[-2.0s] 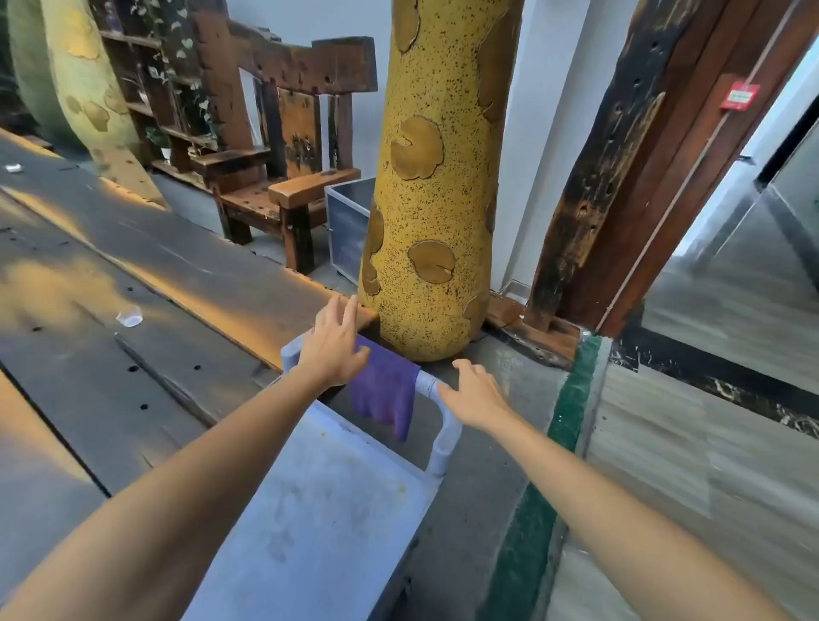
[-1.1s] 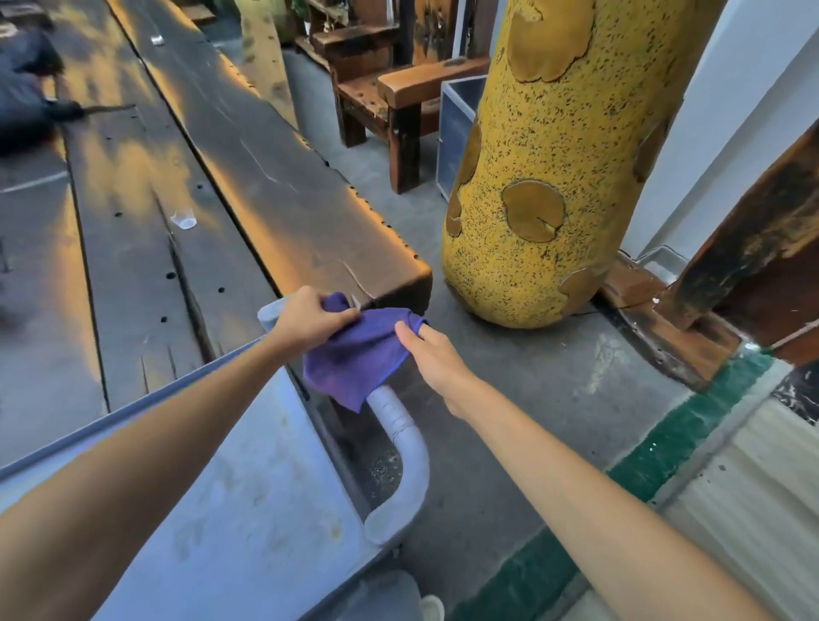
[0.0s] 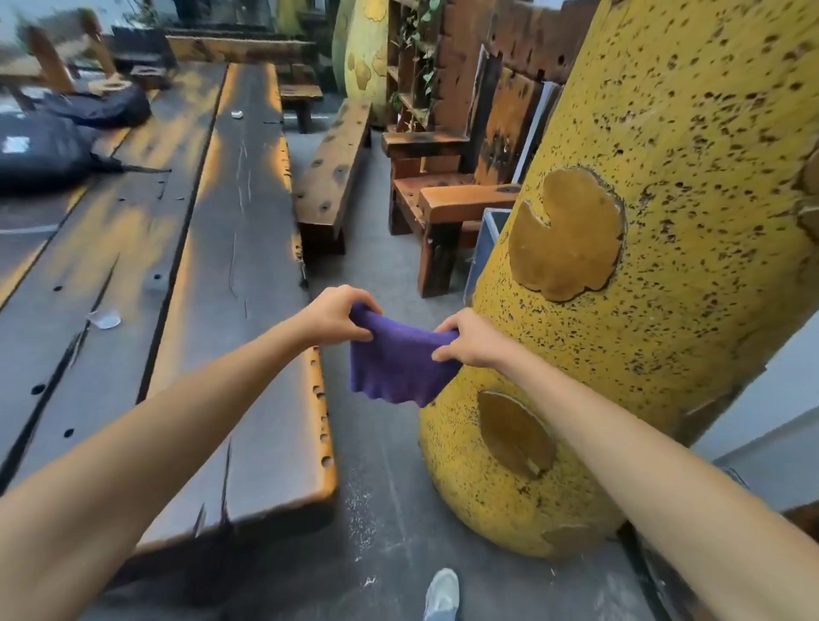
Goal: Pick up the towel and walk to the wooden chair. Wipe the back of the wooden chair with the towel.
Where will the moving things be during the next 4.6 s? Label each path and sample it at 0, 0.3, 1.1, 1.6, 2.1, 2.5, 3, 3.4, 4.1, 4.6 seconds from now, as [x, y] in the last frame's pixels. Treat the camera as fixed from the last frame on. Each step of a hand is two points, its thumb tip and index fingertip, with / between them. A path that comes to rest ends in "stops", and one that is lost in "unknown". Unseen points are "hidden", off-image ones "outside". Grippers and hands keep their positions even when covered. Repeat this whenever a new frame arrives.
purple towel: [401, 361] [414, 265] [396, 157] [426, 94] [431, 56] [439, 40] [459, 42] [478, 41] [490, 29] [483, 2]
left hand: [371, 334]/[376, 319] [382, 241]/[381, 239] [378, 140]/[379, 142] [412, 73]/[419, 75] [418, 42]/[426, 42] [432, 29]/[437, 32] [454, 35]/[456, 35] [476, 39]/[476, 37] [480, 12]/[483, 12] [489, 22]/[492, 24]
right hand: [430, 357]/[433, 346] [440, 248]/[450, 252] [425, 152]/[422, 154] [455, 84]/[449, 83] [454, 49]/[449, 48] [459, 37]/[455, 35] [478, 41]/[475, 39] [494, 38]/[495, 36] [493, 31]/[500, 23] [482, 15]/outside

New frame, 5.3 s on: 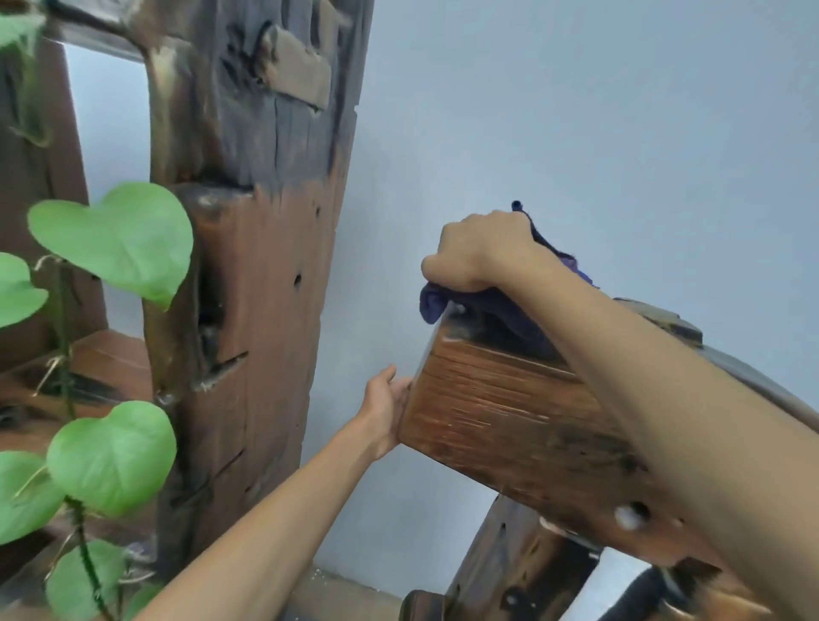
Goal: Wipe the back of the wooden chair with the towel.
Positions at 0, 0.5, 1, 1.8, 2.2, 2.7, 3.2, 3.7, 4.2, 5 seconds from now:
purple towel: [505, 288] [513, 261] [522, 231] [598, 327] [677, 354] [567, 287] [574, 303] [795, 428] [801, 440] [750, 386]

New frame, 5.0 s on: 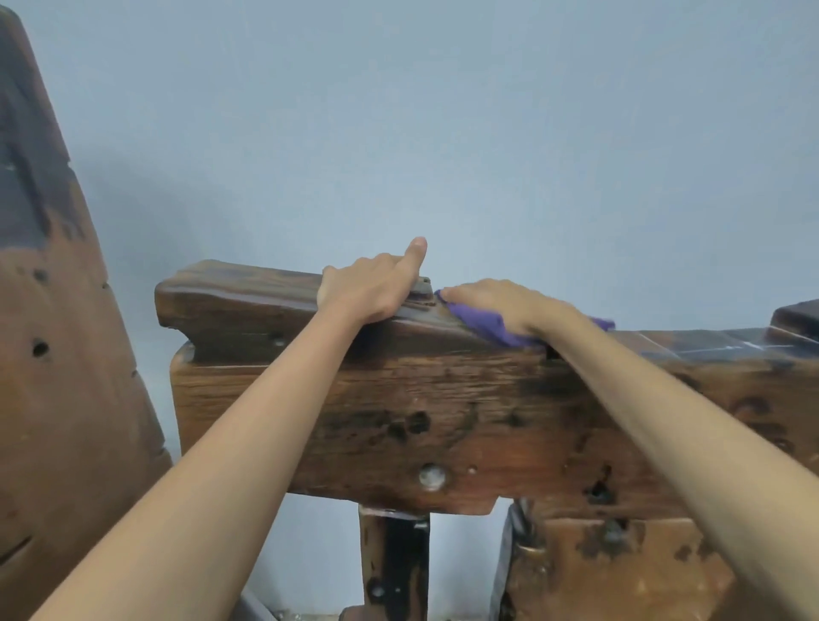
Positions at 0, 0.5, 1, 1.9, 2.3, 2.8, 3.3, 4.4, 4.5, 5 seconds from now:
purple towel: [505, 323] [559, 360] [425, 379] [427, 379] [515, 482] [508, 382] [452, 375] [656, 494] [597, 483] [559, 340]
left hand: [413, 243]/[410, 268] [430, 269]/[413, 278] [398, 241]/[407, 266] [397, 248]/[397, 267] [412, 255]/[401, 284] [402, 273]/[396, 275] [426, 282]/[405, 284] [461, 286]/[428, 302] [460, 287]/[429, 303] [452, 285]/[426, 306]
right hand: [444, 290]/[441, 307] [514, 338]/[508, 316] [399, 395]/[392, 384] [400, 423]/[405, 400] [475, 502]/[488, 540] [469, 395]/[474, 348] [443, 401]/[419, 360] [624, 509]/[609, 483] [568, 489]/[549, 461] [593, 322]/[577, 324]

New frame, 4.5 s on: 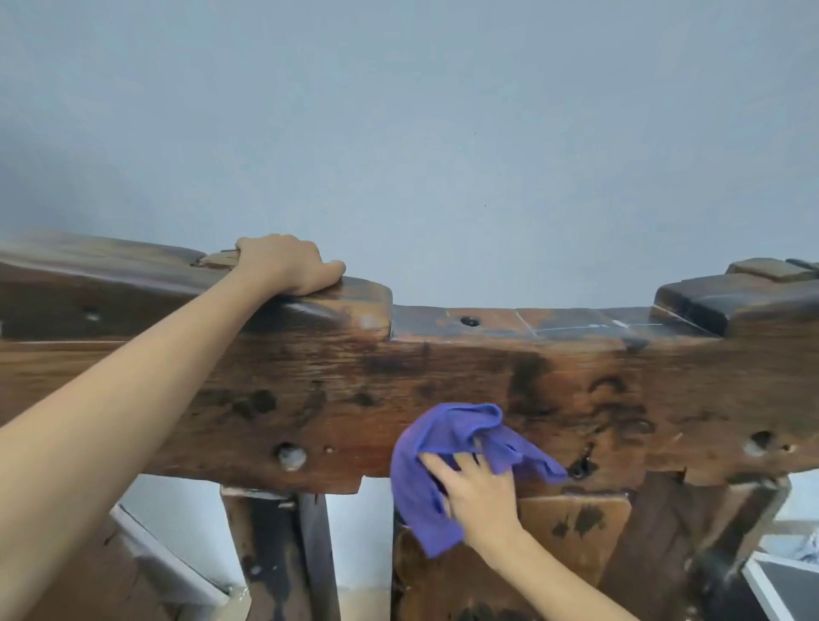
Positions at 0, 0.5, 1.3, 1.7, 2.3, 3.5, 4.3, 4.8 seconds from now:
purple towel: [461, 464] [434, 319] [408, 368] [400, 350] [421, 314] [605, 347] [644, 331] [624, 398]
left hand: [332, 262]/[302, 279] [324, 260]/[296, 282] [327, 261]/[299, 279] [327, 261]/[300, 281] [323, 263]/[299, 287] [511, 262]/[495, 321] [538, 277]/[505, 319] [621, 328]/[590, 326]
right hand: [432, 469]/[418, 441] [461, 300]/[460, 302] [408, 331]/[394, 339] [405, 304]/[402, 307] [458, 293]/[458, 304] [497, 304]/[484, 314] [552, 281]/[549, 283] [675, 367]/[682, 325]

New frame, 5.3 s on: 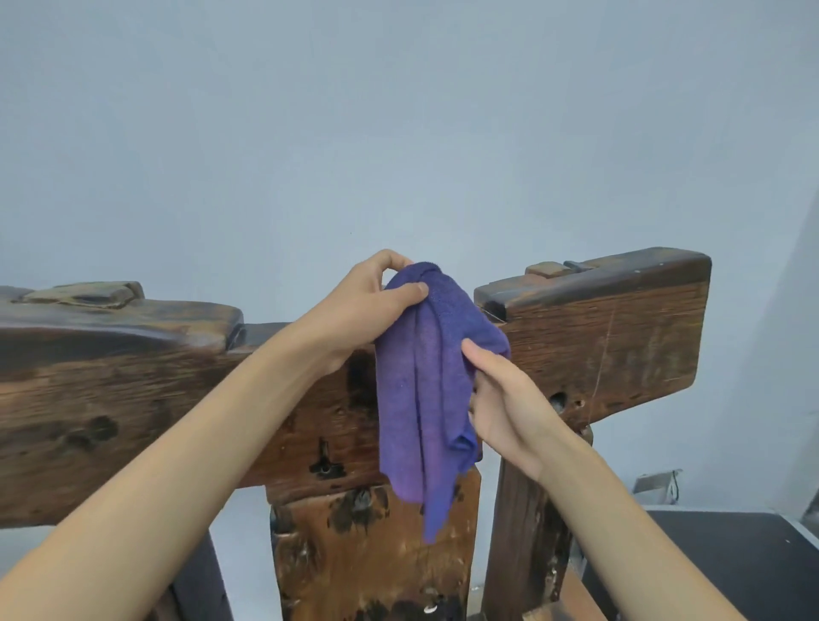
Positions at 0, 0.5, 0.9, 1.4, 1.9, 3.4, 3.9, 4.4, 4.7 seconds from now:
purple towel: [431, 384] [462, 405] [461, 376] [447, 357] [449, 323] [402, 376] [458, 378] [424, 384] [435, 386]
left hand: [425, 284]/[421, 282] [398, 315]/[395, 307] [425, 324]/[406, 332] [368, 307]/[358, 314] [358, 313]/[348, 331] [361, 315]/[352, 327] [361, 314]/[349, 328] [381, 313]/[373, 318] [398, 385]/[393, 368]
right hand: [457, 342]/[436, 337] [500, 348]/[495, 356] [498, 311]/[483, 304] [396, 326]/[396, 309] [415, 291]/[433, 314] [375, 379]/[370, 360] [432, 358]/[447, 324] [390, 379]/[424, 333] [401, 376]/[428, 329]

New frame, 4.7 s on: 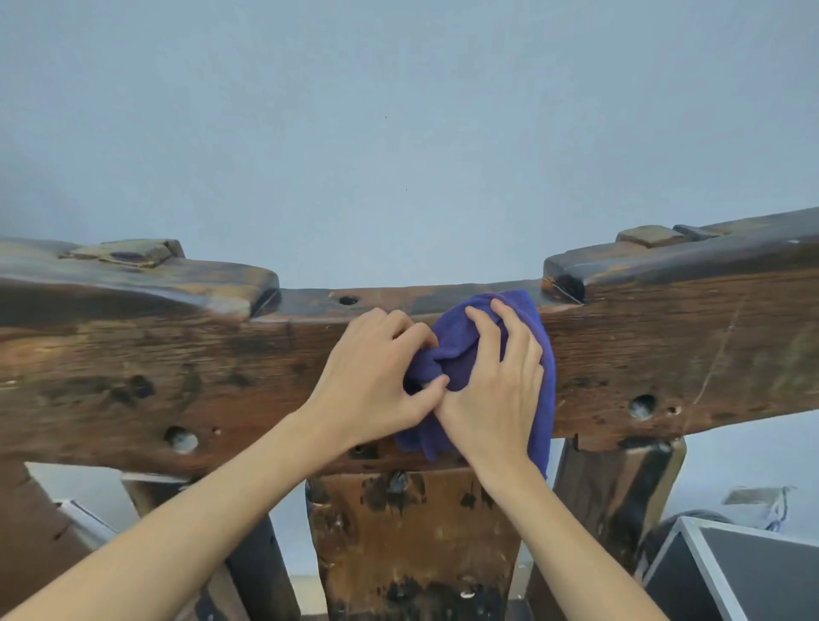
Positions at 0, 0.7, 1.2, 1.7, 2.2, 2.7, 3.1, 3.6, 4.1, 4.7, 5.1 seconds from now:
purple towel: [480, 378] [425, 401] [414, 411] [500, 391] [434, 413] [544, 388] [466, 433] [516, 417] [699, 426] [761, 295] [816, 300]
left hand: [434, 374]/[429, 352] [422, 324]/[458, 328] [424, 319]/[447, 323] [481, 341]/[476, 329] [422, 282]/[412, 289] [420, 281]/[409, 289] [423, 287]/[413, 295] [428, 288]/[421, 291] [481, 251]/[469, 288] [620, 203]/[630, 254] [616, 238]/[621, 257]
right hand: [440, 362]/[477, 308] [432, 362]/[456, 326] [469, 388]/[464, 387] [536, 316]/[545, 276] [384, 385]/[425, 332] [583, 353]/[612, 316] [459, 394]/[495, 345] [517, 389]/[553, 397] [705, 403]/[766, 400] [724, 267]/[755, 215] [762, 299]/[754, 250]

